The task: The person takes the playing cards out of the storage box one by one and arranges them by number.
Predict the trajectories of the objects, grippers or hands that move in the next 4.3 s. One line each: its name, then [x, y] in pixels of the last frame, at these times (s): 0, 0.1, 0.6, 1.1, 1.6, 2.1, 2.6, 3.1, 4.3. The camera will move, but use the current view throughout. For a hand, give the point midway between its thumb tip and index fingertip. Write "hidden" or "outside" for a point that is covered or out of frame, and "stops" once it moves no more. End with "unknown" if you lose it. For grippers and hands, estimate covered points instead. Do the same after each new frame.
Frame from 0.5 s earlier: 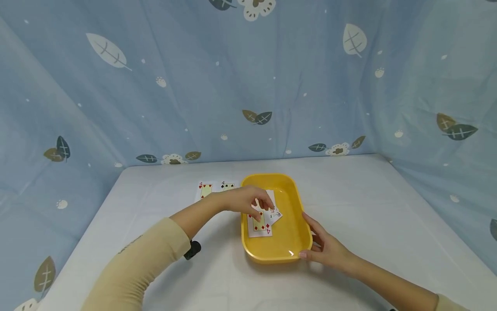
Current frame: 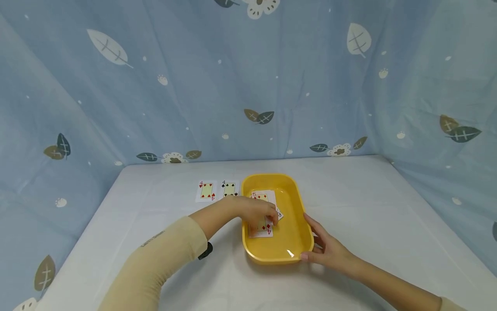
four of diamonds playing card: [262, 225] [262, 226] [261, 223] [265, 220] [270, 212] [273, 204] [269, 193] [258, 189] [225, 182]
left hand: [265, 232] [264, 234] [262, 230] [270, 227] [274, 214] [282, 202] [272, 187] [257, 181] [218, 174]

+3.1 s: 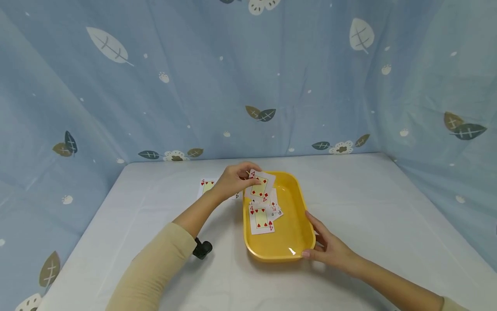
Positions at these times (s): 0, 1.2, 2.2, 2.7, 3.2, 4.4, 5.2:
four of diamonds playing card: [259, 187] [227, 179] [190, 178] [181, 187] [182, 187] stops
left hand: [259, 178] [220, 172] [182, 170] [172, 178] [174, 179] [177, 183] [192, 175]

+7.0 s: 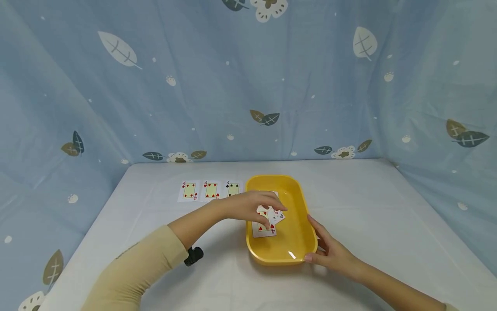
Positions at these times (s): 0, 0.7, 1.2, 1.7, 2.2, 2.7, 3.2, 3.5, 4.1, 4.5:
four of hearts playing card: [263, 223] [264, 224] [264, 224] [264, 224] [264, 224] [264, 224] [266, 221] [266, 216] [280, 210] [284, 206]
left hand: [276, 221] [273, 231] [270, 234] [268, 233] [269, 233] [270, 233] [275, 223] [274, 217] [279, 205] [282, 200]

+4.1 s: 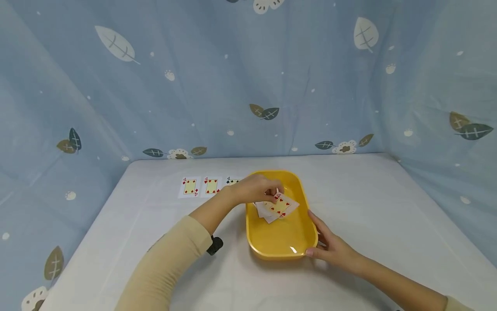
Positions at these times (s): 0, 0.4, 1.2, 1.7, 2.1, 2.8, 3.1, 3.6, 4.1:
four of hearts playing card: [280, 206] [284, 201] [261, 185] [243, 179] [225, 173] [190, 161] [177, 161] [164, 172] [162, 185]
left hand: [279, 201] [282, 195] [256, 180] [238, 174] [218, 168] [181, 158] [168, 157] [154, 168] [155, 179]

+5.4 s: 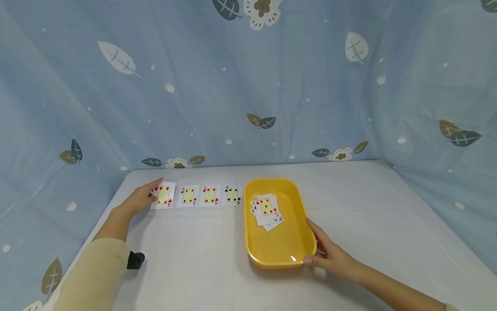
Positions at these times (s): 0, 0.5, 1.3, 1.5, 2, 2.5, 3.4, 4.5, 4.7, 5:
left hand: [155, 190] [155, 193] [153, 198] [153, 196] [164, 191] [191, 195] [240, 193] [272, 216] stops

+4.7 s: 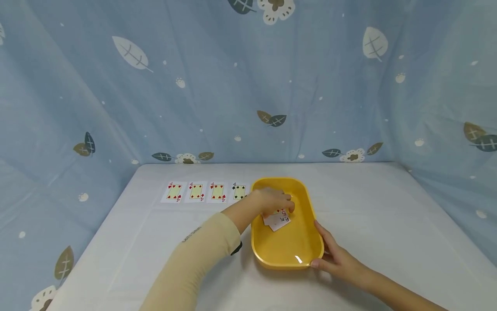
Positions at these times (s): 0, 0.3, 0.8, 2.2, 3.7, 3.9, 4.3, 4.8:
five of diamonds playing card: [274, 210] [275, 211] [274, 210] [277, 191] [232, 212] [233, 218] [234, 225] [234, 223]
left hand: [277, 216] [276, 217] [280, 209] [272, 181] [224, 203] [224, 210] [226, 216] [228, 216]

